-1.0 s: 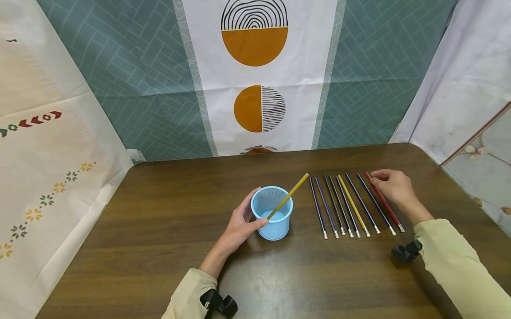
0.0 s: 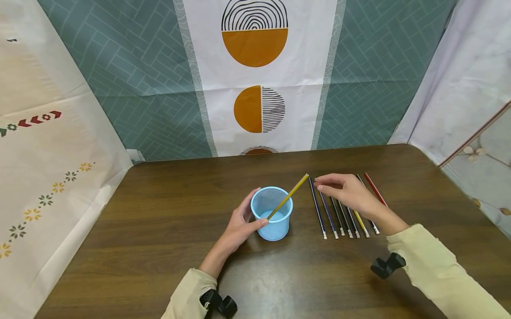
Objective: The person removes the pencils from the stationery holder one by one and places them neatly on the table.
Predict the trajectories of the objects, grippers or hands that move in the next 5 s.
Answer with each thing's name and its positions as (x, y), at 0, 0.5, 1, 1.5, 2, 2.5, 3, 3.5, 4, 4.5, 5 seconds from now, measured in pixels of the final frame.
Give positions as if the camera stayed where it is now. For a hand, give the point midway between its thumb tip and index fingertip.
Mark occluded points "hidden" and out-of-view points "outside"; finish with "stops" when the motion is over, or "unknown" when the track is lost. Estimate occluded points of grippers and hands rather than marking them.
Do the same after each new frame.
yellow pencil: (286, 198) (286, 198) (286, 198) (286, 198) (285, 198) (287, 190) (295, 182) (302, 172) (310, 166) (314, 166) (324, 165)
right hand: (315, 185) (294, 189) (286, 194) (285, 196) (284, 196) (287, 185) (294, 174) (301, 164) (309, 158) (310, 158) (319, 156)

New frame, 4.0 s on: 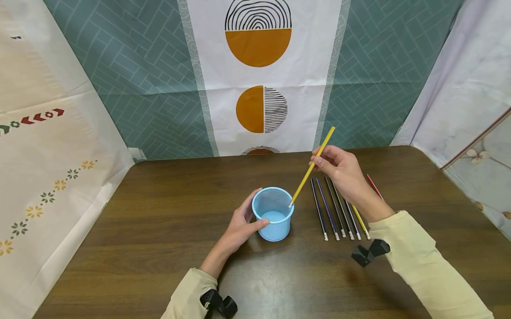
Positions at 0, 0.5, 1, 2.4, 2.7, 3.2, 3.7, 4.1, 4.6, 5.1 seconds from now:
yellow pencil: (312, 167) (316, 167) (326, 166) (370, 179) (380, 180) (392, 190) (397, 198) stops
right hand: (311, 159) (313, 159) (321, 157) (361, 164) (370, 166) (382, 175) (387, 184) (389, 186) stops

